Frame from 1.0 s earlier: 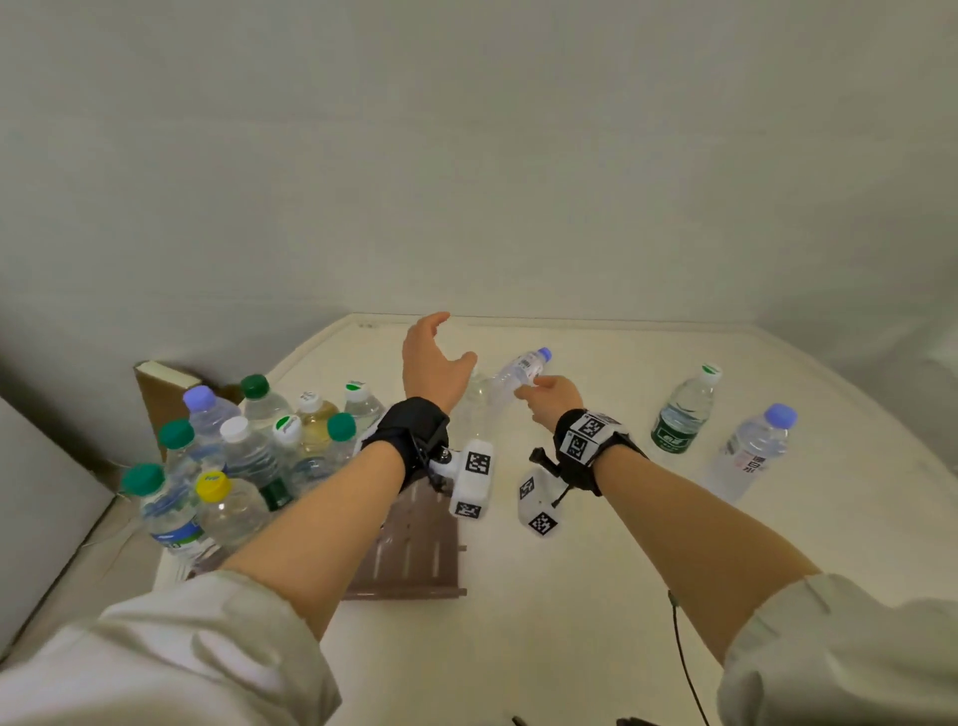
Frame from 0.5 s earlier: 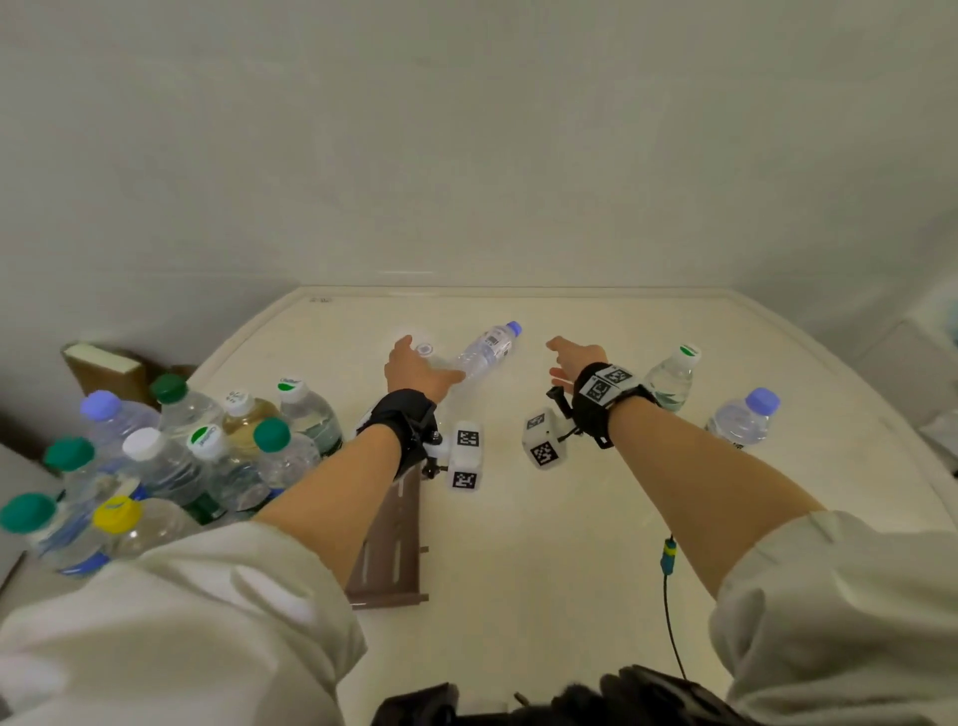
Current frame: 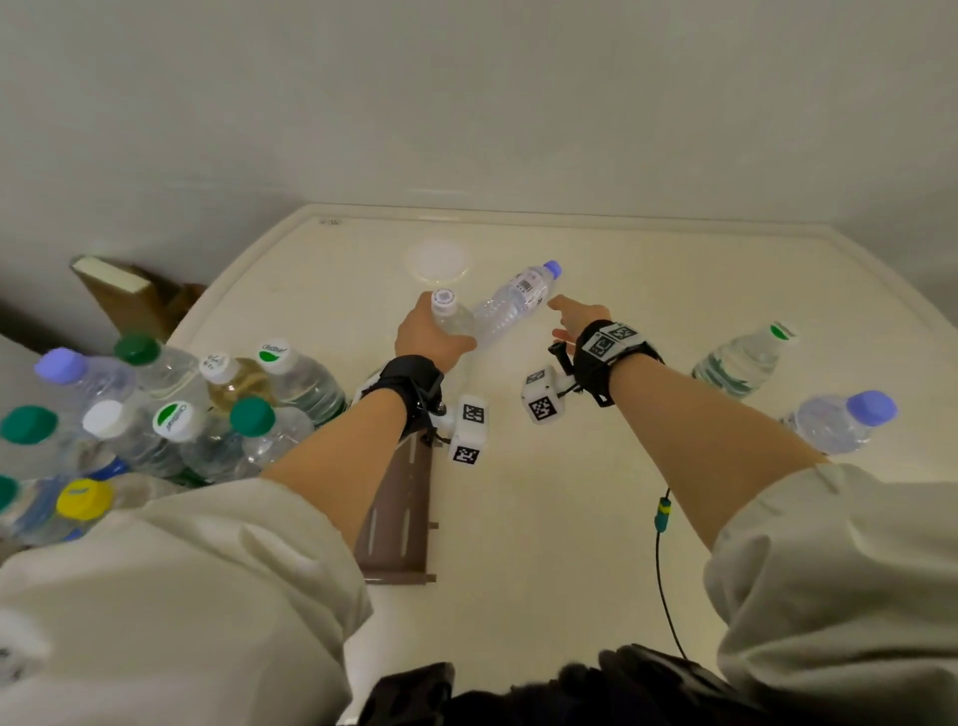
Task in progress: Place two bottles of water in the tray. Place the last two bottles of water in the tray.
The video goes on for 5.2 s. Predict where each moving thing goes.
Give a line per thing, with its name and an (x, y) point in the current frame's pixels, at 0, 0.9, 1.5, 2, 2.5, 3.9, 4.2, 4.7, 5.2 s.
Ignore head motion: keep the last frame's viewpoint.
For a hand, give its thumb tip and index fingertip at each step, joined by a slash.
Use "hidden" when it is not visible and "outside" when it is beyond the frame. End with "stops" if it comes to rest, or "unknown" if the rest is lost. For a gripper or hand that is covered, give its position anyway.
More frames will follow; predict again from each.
clear bottle with white cap: (454, 320) (449, 303) (451, 307) (444, 348) (300, 485) (184, 573) (177, 580) (166, 609) (151, 647)
clear bottle with lavender-blue cap: (513, 301) (515, 291) (549, 352) (533, 346) (413, 421) (277, 524) (271, 532) (261, 551) (257, 556)
left hand: (476, 340)/(448, 308) (465, 324)/(453, 285) (471, 322)/(429, 293) (478, 345)/(432, 302) (360, 436)/(304, 403) (248, 523)/(183, 489) (245, 518)/(175, 485) (188, 474)/(153, 458) (217, 299)/(213, 273)
right hand: (545, 300)/(554, 318) (488, 287)/(511, 304) (520, 363)/(540, 368) (501, 380)/(513, 351) (383, 476)/(414, 392) (275, 548)/(301, 497) (281, 546)/(299, 512) (262, 556)/(293, 504) (415, 422)/(442, 373)

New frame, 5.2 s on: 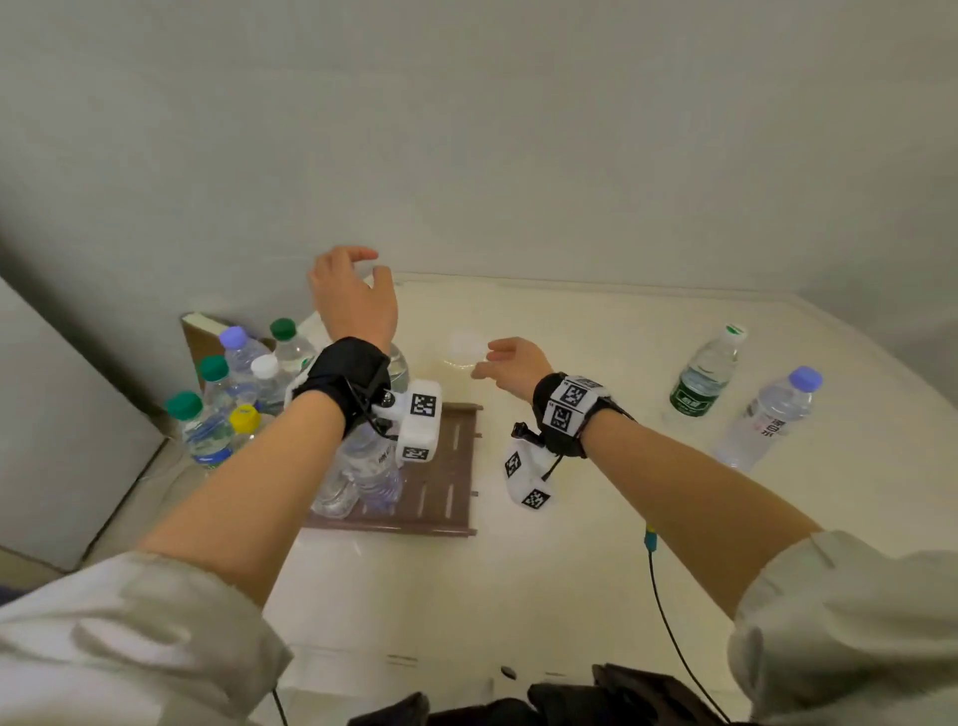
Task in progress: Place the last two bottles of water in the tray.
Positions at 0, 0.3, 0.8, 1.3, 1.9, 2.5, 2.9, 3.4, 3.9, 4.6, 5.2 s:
green-label bottle with white and green cap: (704, 376) (704, 376) (704, 376) (706, 370) (689, 386) (623, 407) (561, 422) (464, 381) (422, 397) (423, 419) (424, 423)
clear bottle with lavender-blue cap: (766, 421) (766, 421) (766, 421) (759, 419) (749, 429) (678, 429) (609, 423) (513, 360) (459, 377) (439, 374) (425, 378)
left hand: (372, 269)/(368, 258) (527, 268)/(526, 274) (677, 320)/(667, 330) (734, 363)/(710, 350) (720, 396)/(693, 375) (652, 419)/(622, 401) (583, 433)/(563, 408) (490, 381)/(462, 359) (439, 397)/(415, 363) (432, 415)/(419, 383) (441, 394)/(409, 359)
right hand: (471, 372)/(487, 350) (676, 290)/(697, 276) (798, 346)/(847, 357) (751, 390)/(777, 392) (724, 416)/(746, 420) (652, 424)/(688, 426) (588, 427)/(605, 423) (487, 370)/(510, 355) (446, 386)/(458, 364) (419, 377)/(430, 379) (412, 365)/(416, 385)

